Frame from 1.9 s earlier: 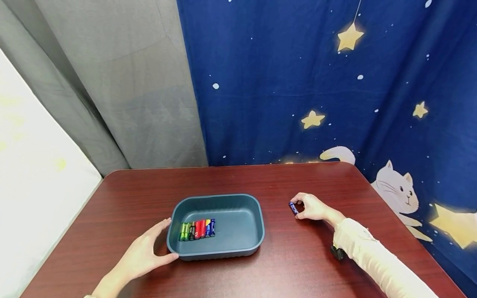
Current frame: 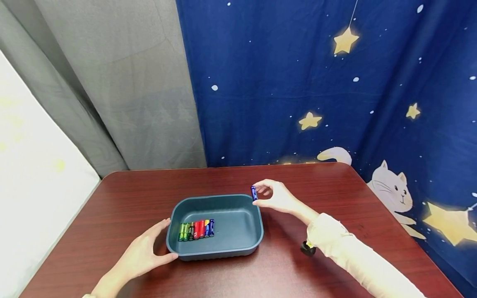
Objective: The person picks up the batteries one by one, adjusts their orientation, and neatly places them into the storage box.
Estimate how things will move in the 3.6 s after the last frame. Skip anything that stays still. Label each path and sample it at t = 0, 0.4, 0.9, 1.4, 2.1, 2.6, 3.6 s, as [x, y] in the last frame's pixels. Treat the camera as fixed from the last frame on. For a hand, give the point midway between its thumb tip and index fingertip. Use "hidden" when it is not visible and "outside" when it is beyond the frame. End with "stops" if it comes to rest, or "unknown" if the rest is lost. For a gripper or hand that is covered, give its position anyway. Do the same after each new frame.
blue battery: [254, 194] [235, 203] [223, 212] [216, 219] [216, 226] stops
right hand: [249, 196] [231, 206] [218, 215] [211, 223] [211, 229] [211, 230] [237, 197]

